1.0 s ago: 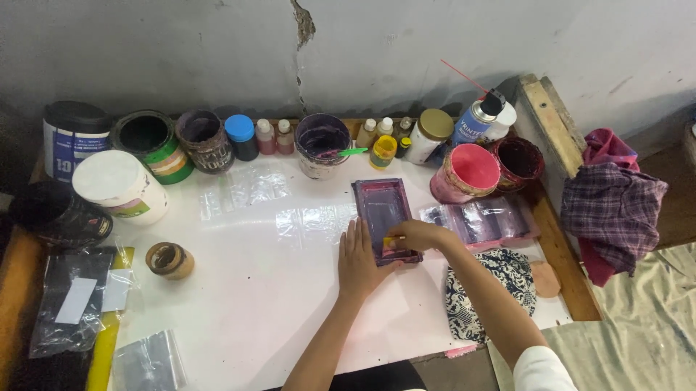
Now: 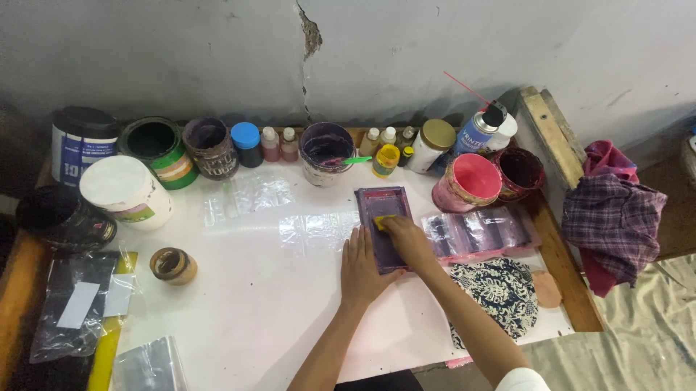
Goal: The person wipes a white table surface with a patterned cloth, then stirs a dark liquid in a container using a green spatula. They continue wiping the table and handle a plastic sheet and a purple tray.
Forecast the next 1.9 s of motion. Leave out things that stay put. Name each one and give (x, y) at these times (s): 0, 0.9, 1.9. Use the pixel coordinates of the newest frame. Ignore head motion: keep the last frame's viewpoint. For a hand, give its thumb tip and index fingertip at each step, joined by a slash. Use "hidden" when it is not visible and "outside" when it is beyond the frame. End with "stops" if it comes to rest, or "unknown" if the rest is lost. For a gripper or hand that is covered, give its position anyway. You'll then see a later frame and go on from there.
small yellow squeegee: (382, 223) (391, 254) (382, 201)
right hand: (385, 226)/(381, 224) (391, 258)/(385, 254) (383, 203)/(378, 198)

